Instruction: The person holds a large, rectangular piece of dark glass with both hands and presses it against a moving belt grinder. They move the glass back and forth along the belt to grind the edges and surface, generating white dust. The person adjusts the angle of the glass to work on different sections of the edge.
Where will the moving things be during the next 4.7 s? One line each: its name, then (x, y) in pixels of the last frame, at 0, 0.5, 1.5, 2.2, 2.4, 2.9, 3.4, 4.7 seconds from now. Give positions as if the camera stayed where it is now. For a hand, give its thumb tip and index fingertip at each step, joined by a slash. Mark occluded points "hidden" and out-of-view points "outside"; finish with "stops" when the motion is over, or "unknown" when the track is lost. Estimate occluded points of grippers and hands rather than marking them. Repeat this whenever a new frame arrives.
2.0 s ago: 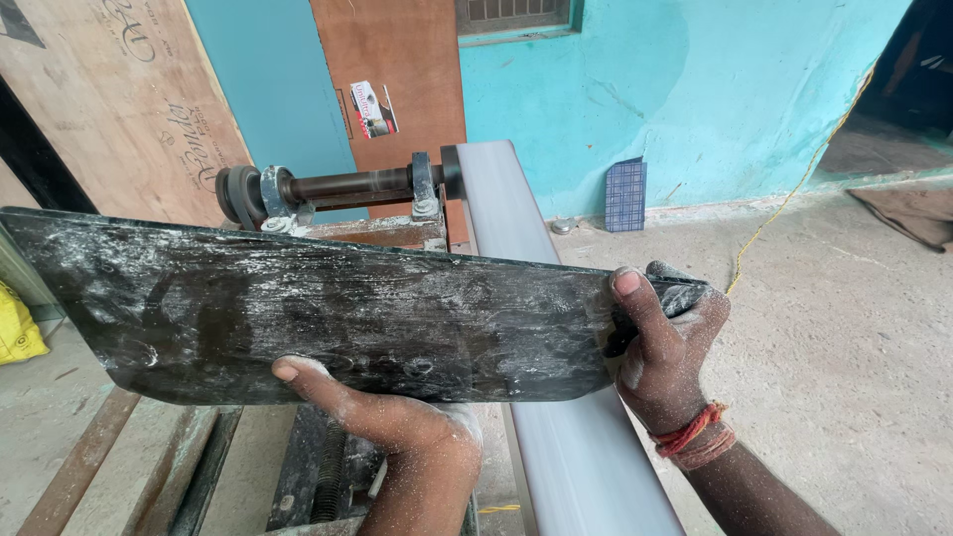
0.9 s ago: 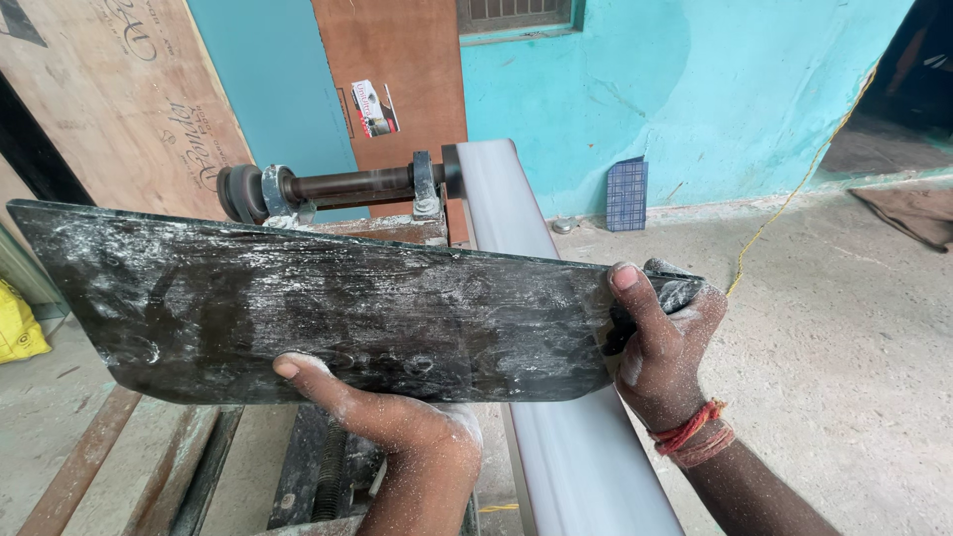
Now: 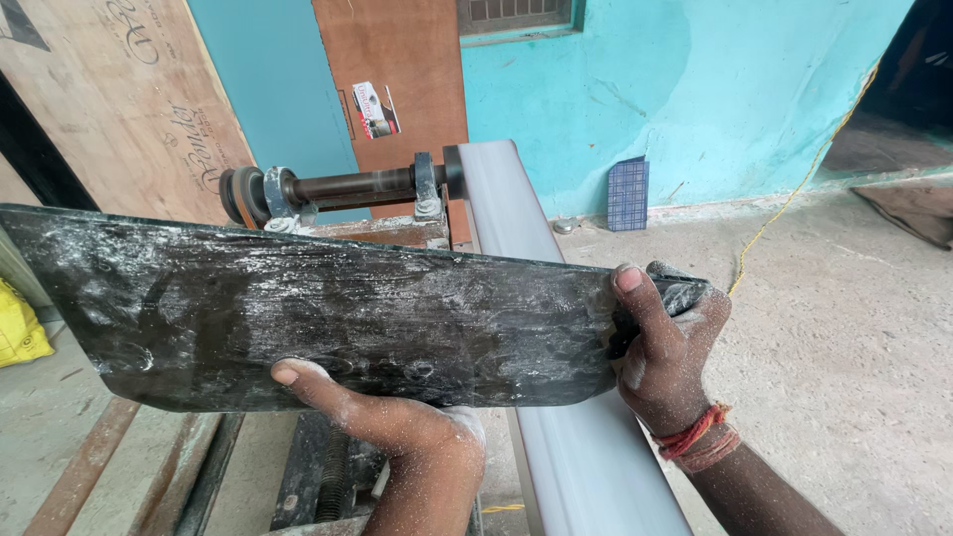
right hand: (622, 270)/(629, 327) (625, 293)/(605, 272) (608, 272)/(612, 325) (614, 274)/(623, 323) (619, 270)/(622, 324) (617, 274)/(619, 323) (620, 269)/(628, 326) (616, 278)/(620, 322)

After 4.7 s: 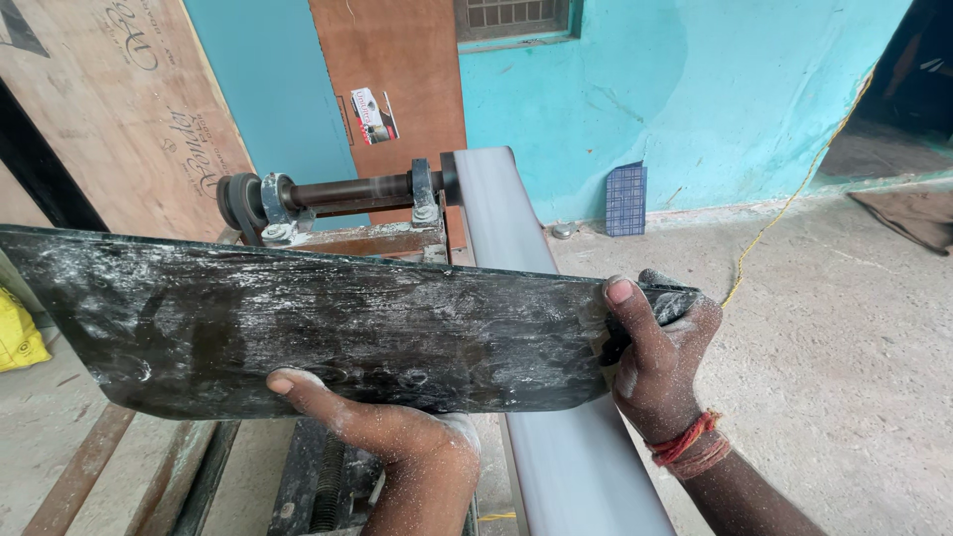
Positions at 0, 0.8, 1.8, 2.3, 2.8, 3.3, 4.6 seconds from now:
dark tinted glass sheet: (351, 333) (357, 336) (359, 336) (361, 334) (369, 325) (356, 331) (345, 297)
left hand: (284, 377)/(307, 369) (287, 381)/(316, 370) (290, 382)/(322, 368) (290, 378)/(325, 368) (294, 369)/(326, 354) (285, 371)/(317, 367) (306, 354)/(366, 331)
right hand: (612, 284)/(616, 327) (616, 282)/(622, 334) (616, 293)/(612, 307) (611, 297)/(604, 289) (618, 295)/(596, 275) (619, 315)/(615, 284) (637, 317)/(640, 286)

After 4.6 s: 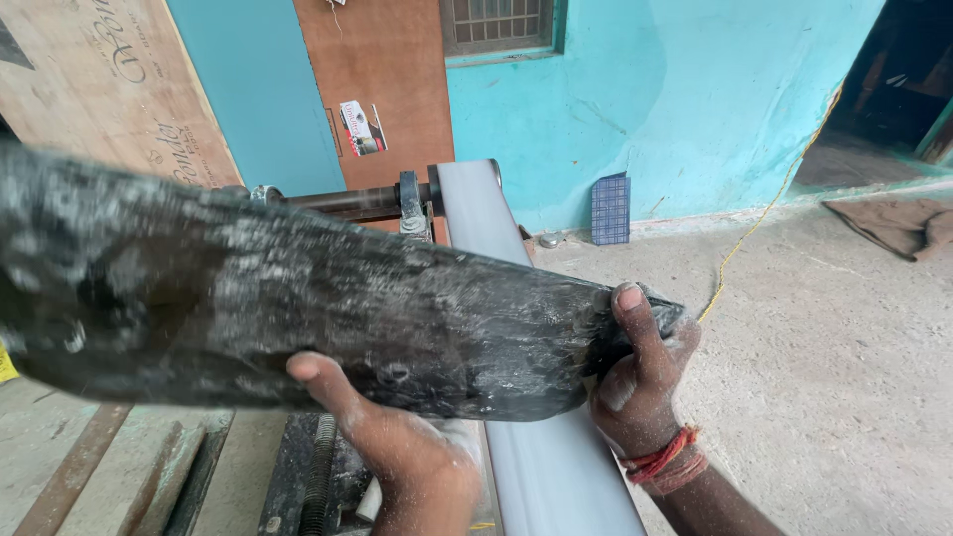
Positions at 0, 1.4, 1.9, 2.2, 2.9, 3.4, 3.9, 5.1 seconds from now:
dark tinted glass sheet: (328, 305) (453, 147) (375, 164) (380, 162) (583, 146) (436, 147) (334, 172) (416, 154)
left hand: (287, 363)/(351, 339) (512, 258)/(455, 233) (457, 269)/(392, 261) (469, 270)/(397, 258) (581, 246)/(515, 267) (492, 252)/(436, 232) (437, 274)/(378, 266) (488, 266)/(432, 240)
right hand: (617, 324)/(618, 294) (545, 345)/(579, 304) (537, 350)/(575, 291) (541, 352)/(578, 294) (577, 342)/(600, 324) (548, 347)/(582, 308) (527, 355)/(563, 300) (551, 355)/(591, 317)

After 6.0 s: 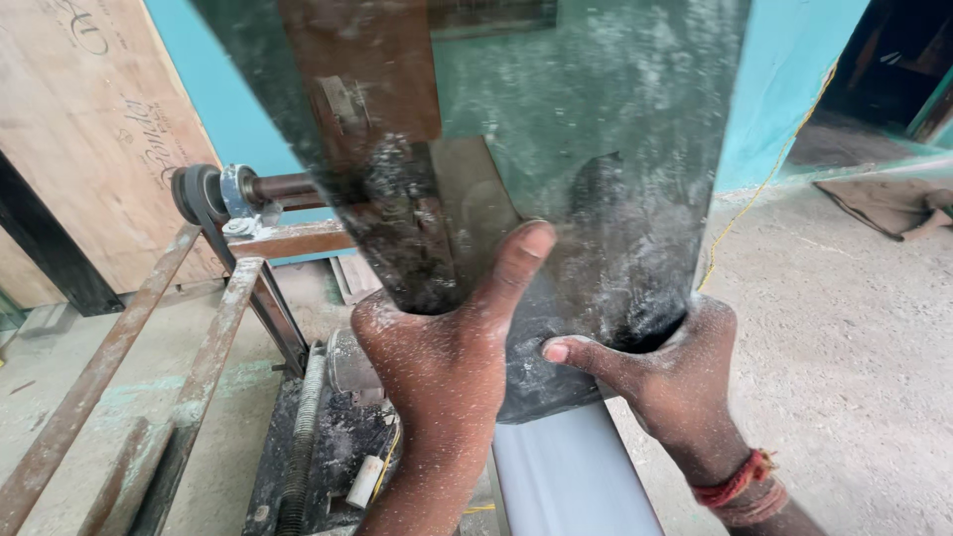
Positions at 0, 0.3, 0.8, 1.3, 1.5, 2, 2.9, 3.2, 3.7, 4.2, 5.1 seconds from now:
dark tinted glass sheet: (506, 127) (508, 131) (293, 179) (409, 125) (437, 124) (332, 163) (414, 121) (358, 141) (335, 147) (374, 153) (395, 132)
left hand: (537, 242)/(494, 227) (538, 238)/(491, 219) (438, 292)/(384, 255) (491, 268)/(408, 234) (515, 266)/(437, 238) (456, 281)/(386, 241) (494, 270)/(414, 242) (468, 278)/(384, 248) (451, 284)/(361, 269) (462, 283)/(398, 264) (470, 266)/(397, 266)
right hand: (554, 344)/(585, 312) (566, 343)/(598, 313) (537, 363)/(578, 285) (558, 351)/(598, 308) (558, 356)/(597, 308) (551, 366)/(602, 304) (555, 357)/(594, 318) (553, 360)/(595, 310) stops

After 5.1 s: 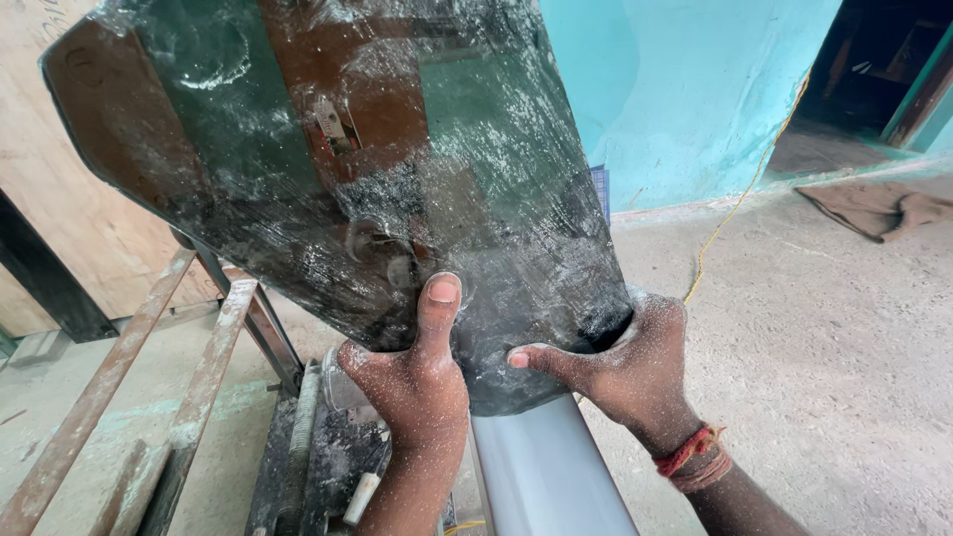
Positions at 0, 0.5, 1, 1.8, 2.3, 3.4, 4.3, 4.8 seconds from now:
dark tinted glass sheet: (369, 161) (365, 168) (378, 169) (414, 159) (389, 158) (404, 166) (430, 176) (437, 178)
left hand: (439, 277)/(377, 280) (438, 287)/(382, 280) (451, 287)/(389, 266) (471, 277)/(403, 267) (464, 282)/(404, 284) (458, 279)/(393, 262) (470, 271)/(411, 278) (479, 279)/(402, 263)
right hand: (515, 359)/(554, 316) (517, 358)/(553, 315) (525, 356)/(562, 321) (534, 353)/(569, 320) (528, 356)/(563, 324) (525, 353)/(561, 315) (527, 349)/(561, 317) (535, 350)/(567, 307)

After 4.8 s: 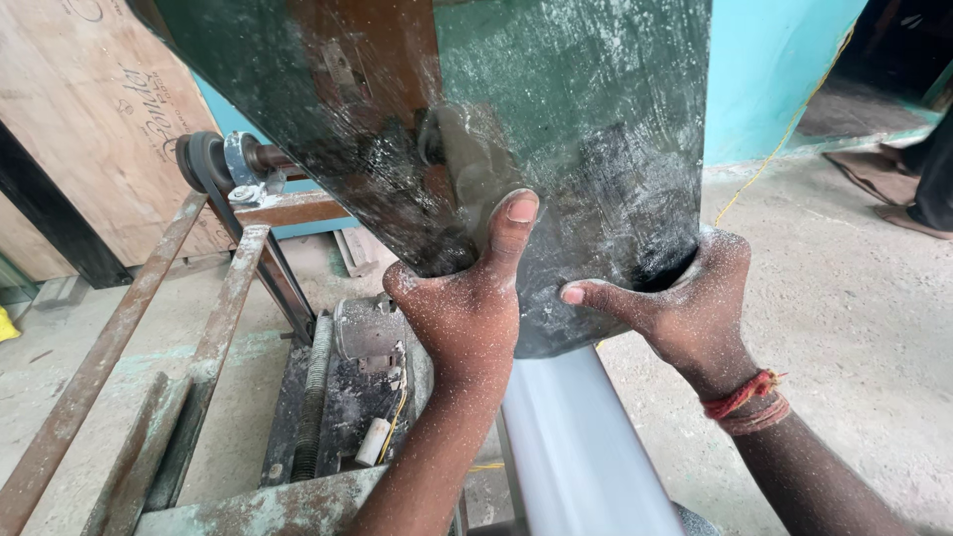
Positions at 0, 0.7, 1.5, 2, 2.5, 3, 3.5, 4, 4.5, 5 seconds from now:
dark tinted glass sheet: (476, 97) (489, 86) (530, 92) (521, 94) (534, 126) (548, 134) (563, 192) (566, 216) (561, 213) (563, 221)
left hand: (523, 207)/(433, 195) (526, 205)/(449, 190) (544, 206)/(509, 191) (532, 198)/(489, 178) (536, 200)/(501, 179) (540, 198)/(505, 177) (529, 199)/(491, 194) (515, 211)/(487, 243) (510, 221)/(473, 216) (518, 218)/(483, 229)
right hand: (571, 293)/(606, 249) (571, 291)/(603, 258) (574, 287)/(595, 252) (570, 283)/(593, 256) (567, 284)/(590, 264) (572, 286)/(601, 276) (572, 291)/(613, 239) (576, 291)/(654, 235) (571, 297)/(603, 265) (566, 297)/(596, 256)

